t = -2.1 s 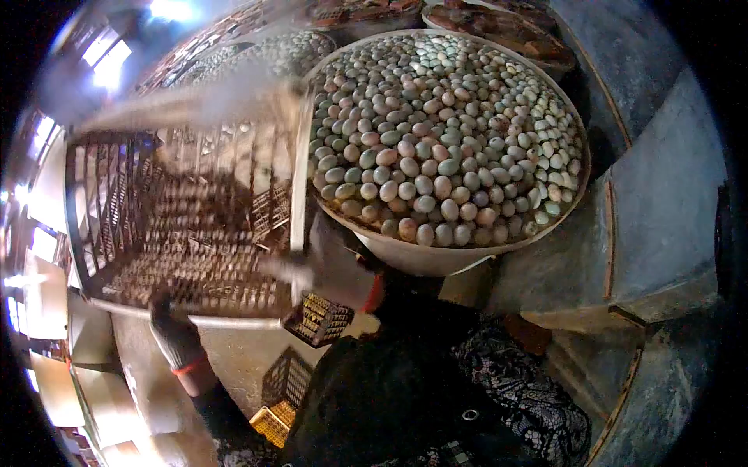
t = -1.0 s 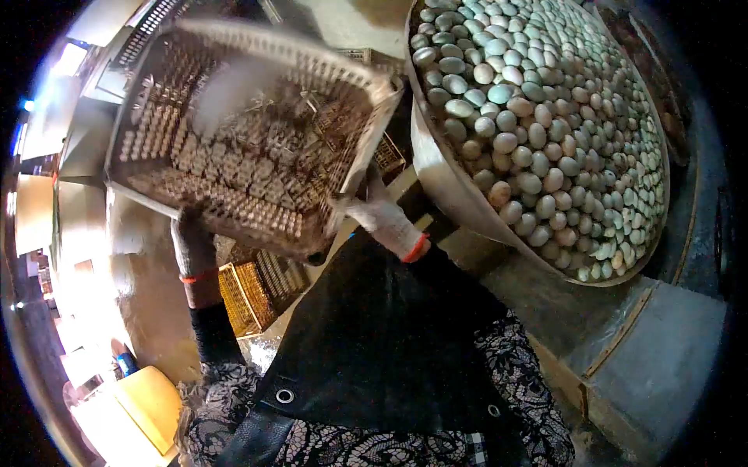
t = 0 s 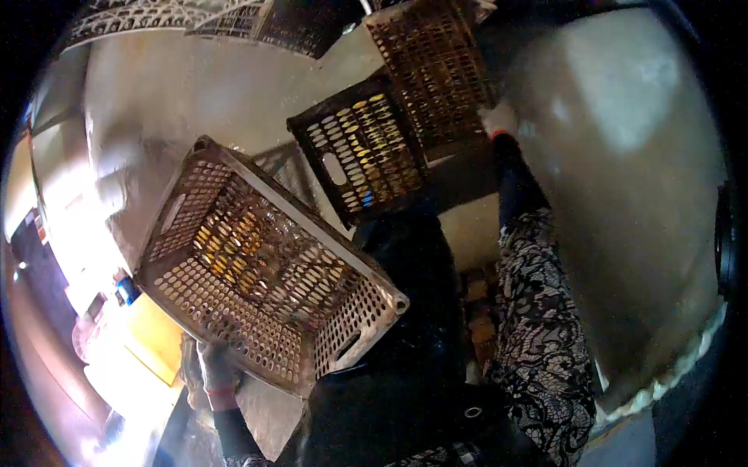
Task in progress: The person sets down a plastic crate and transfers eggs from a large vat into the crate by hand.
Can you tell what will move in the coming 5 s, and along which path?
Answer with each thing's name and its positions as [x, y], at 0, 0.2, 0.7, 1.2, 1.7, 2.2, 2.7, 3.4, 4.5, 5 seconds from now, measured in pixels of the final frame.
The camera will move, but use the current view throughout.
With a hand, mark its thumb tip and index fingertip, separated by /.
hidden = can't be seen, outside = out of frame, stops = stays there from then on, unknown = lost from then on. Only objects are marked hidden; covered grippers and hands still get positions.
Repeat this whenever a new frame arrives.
beige plastic crate: [269, 269] [267, 268] [270, 266] [268, 283] [270, 284] [271, 287] [287, 285] [297, 341] stops
brown plastic crate: [430, 76] [433, 72] [437, 108] [476, 123] [481, 118] [462, 106] hidden hidden hidden hidden
left hand: [213, 336]/[212, 318] [212, 339]/[210, 324] [225, 341]/[225, 342] [221, 347]/[215, 321] [226, 353]/[220, 345] [223, 350]/[220, 342] [224, 351]/[218, 326] [221, 395]/[183, 374] outside outside
right hand: [478, 104]/[502, 100] [476, 107]/[493, 102] [473, 127]/[485, 128] [504, 83]/[510, 74] [526, 102]/[534, 95] [517, 70]/[518, 77] [455, 234]/[452, 212] outside outside outside

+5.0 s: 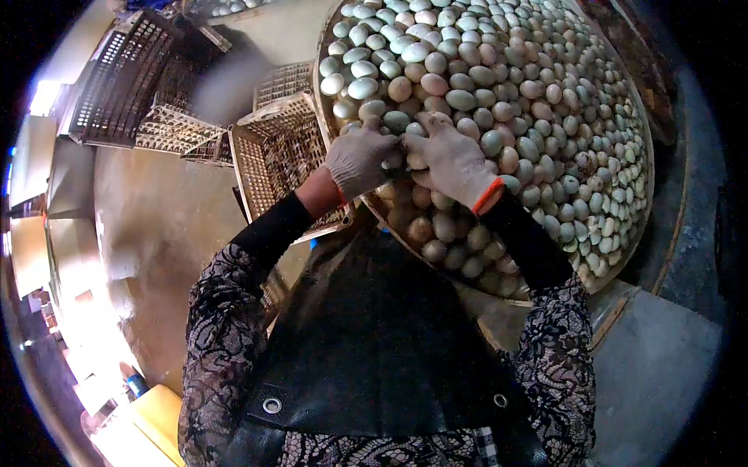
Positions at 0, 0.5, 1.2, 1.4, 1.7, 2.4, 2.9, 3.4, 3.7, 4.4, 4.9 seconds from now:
handful of duck eggs: [389, 154] [345, 135] [302, 192] [298, 186] hidden hidden hidden hidden hidden hidden hidden
handful of duck eggs: [417, 142] [407, 137] [320, 186] [322, 184] hidden hidden hidden hidden hidden hidden hidden
handful of duck eggs: hidden hidden hidden hidden hidden [400, 94] [397, 99] [399, 111] [403, 105] [293, 95] [287, 168]
handful of duck eggs: hidden hidden hidden hidden hidden [431, 110] [434, 112] [447, 143] [453, 140] [412, 122] [312, 166]
left hand: [392, 167]/[398, 144] [341, 150]/[348, 124] [310, 202]/[308, 191] [301, 200]/[305, 188] [314, 123]/[310, 97] [399, 121]/[421, 99] [383, 123]/[407, 102] [383, 123]/[389, 107] [391, 113]/[399, 101] [287, 102]/[305, 90] [295, 176]/[288, 174]
right hand: [420, 175]/[407, 136] [391, 157]/[395, 128] [311, 196]/[316, 189] [313, 199]/[317, 191] [333, 164]/[336, 143] [401, 152]/[411, 119] [401, 140]/[420, 116] [438, 141]/[460, 140] [439, 133]/[456, 125] [412, 99]/[417, 102] [298, 180]/[309, 168]

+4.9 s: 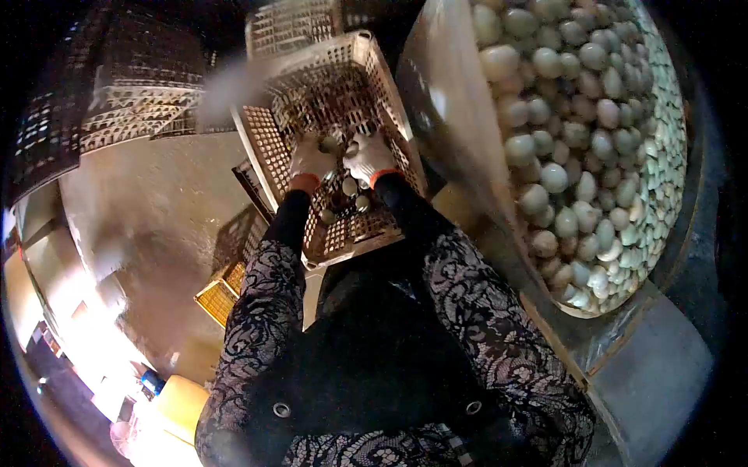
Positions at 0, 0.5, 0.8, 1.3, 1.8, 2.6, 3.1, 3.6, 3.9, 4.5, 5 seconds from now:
left hand: [335, 154]/[321, 150] [362, 135]/[356, 111] [583, 262]/[620, 248] [663, 309]/[685, 290] [659, 315]/[687, 314] [612, 322]/[634, 325] [661, 353]/[705, 331] outside outside [523, 213]/[546, 184] [527, 193]/[550, 147]
right hand: [343, 160]/[355, 141] [382, 192]/[387, 165] [615, 263]/[637, 245] unknown

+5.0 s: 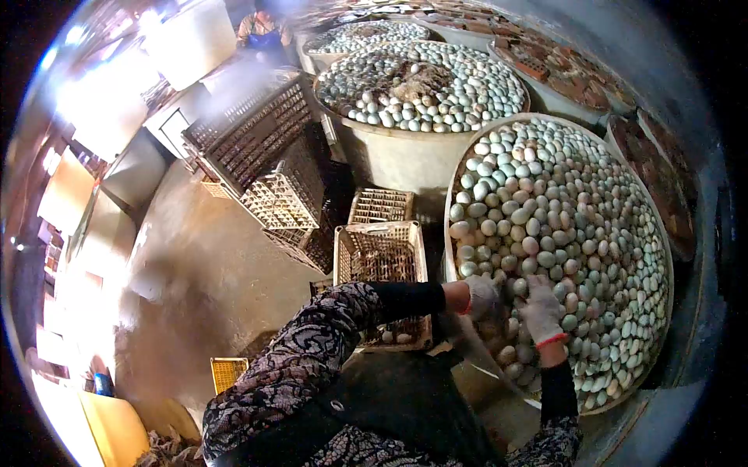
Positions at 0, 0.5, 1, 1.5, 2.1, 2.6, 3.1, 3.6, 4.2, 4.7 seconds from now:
handful of duck eggs: [500, 298] [508, 297] [506, 281] [388, 263] [368, 283] [373, 270] hidden hidden hidden hidden
handful of duck eggs: hidden [522, 337] [531, 327] [416, 301] [401, 279] [398, 273] hidden hidden hidden hidden
handful of duck eggs: hidden hidden hidden hidden hidden hidden hidden hidden [506, 289] [497, 274]
left hand: [487, 310]/[502, 280] [487, 315]/[499, 314] [499, 307]/[508, 295] [388, 272]/[402, 257] [378, 294]/[372, 289] [387, 275]/[380, 260] [470, 309]/[480, 274] [488, 326]/[504, 311] [495, 306]/[498, 299] [492, 293]/[496, 285]
right hand: [516, 305]/[525, 278] [515, 351]/[521, 329] [522, 337]/[534, 314] [418, 308]/[416, 288] [386, 282]/[400, 271] [394, 271]/[400, 263] [492, 325]/[506, 298] [497, 354]/[510, 327] [501, 348]/[512, 323] [497, 341]/[513, 314]

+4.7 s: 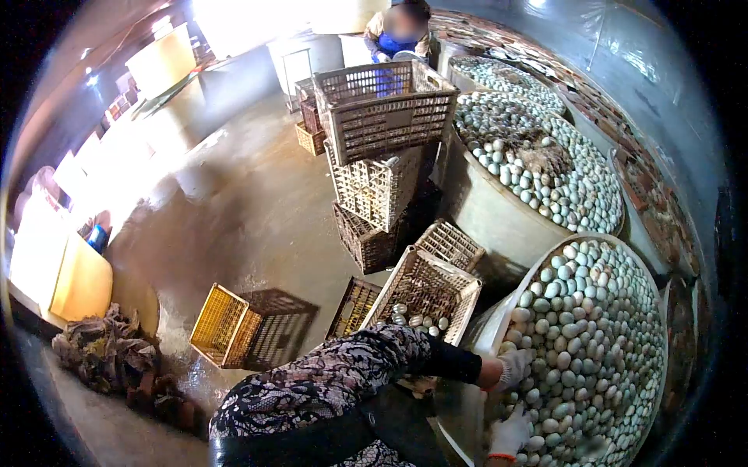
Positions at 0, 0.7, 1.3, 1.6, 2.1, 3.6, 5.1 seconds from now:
handful of duck eggs: [525, 368] [532, 361] [539, 358] [532, 365] [536, 344] hidden hidden
handful of duck eggs: [522, 414] [518, 412] [516, 411] [517, 414] [534, 395] hidden hidden
left hand: [511, 381]/[518, 376] [518, 370]/[520, 369] [525, 366]/[531, 363] [517, 377]/[518, 373] [532, 344]/[542, 338] [503, 394]/[530, 386] [500, 393]/[512, 392]
right hand: [496, 425]/[520, 410] [495, 421]/[511, 409] [496, 420]/[511, 409] [496, 419]/[512, 409] [536, 399]/[542, 387] [489, 434]/[506, 425] [522, 408]/[534, 407]

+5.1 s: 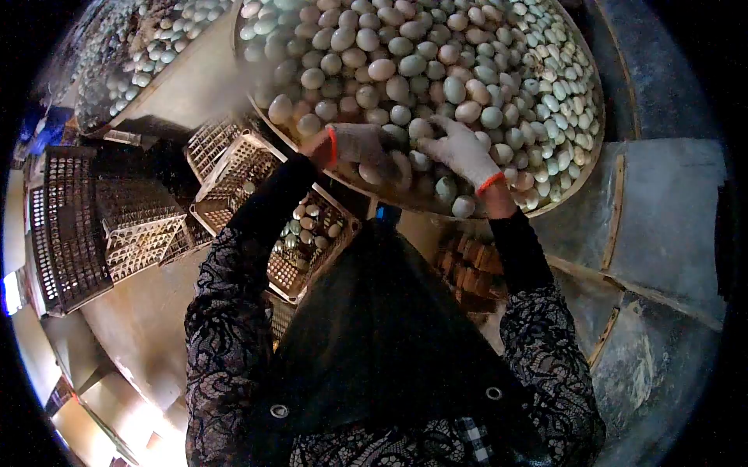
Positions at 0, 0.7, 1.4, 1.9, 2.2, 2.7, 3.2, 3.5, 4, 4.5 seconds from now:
handful of duck eggs: [392, 158] [377, 152] [262, 214] hidden hidden hidden hidden hidden hidden hidden
handful of duck eggs: [425, 137] [442, 123] [282, 208] hidden hidden hidden hidden hidden hidden hidden
double handful of duck eggs: hidden hidden hidden hidden hidden [395, 131] [395, 121] [391, 126] [391, 125] [284, 122]
left hand: [374, 175]/[385, 152] [383, 155]/[397, 140] [269, 212]/[263, 207] [265, 196]/[253, 184] [366, 171]/[366, 119] [385, 163]/[386, 111] [407, 138]/[386, 98] [401, 141]/[389, 99] [399, 135]/[393, 98] [295, 141]/[282, 89]
right hand: [416, 147]/[426, 123] [441, 128]/[444, 102] [281, 220]/[282, 199] [272, 217]/[265, 204] [406, 174]/[410, 131] [403, 164]/[422, 112] [398, 124]/[423, 108] [398, 128]/[410, 112] [405, 129]/[411, 105] [297, 123]/[303, 89]

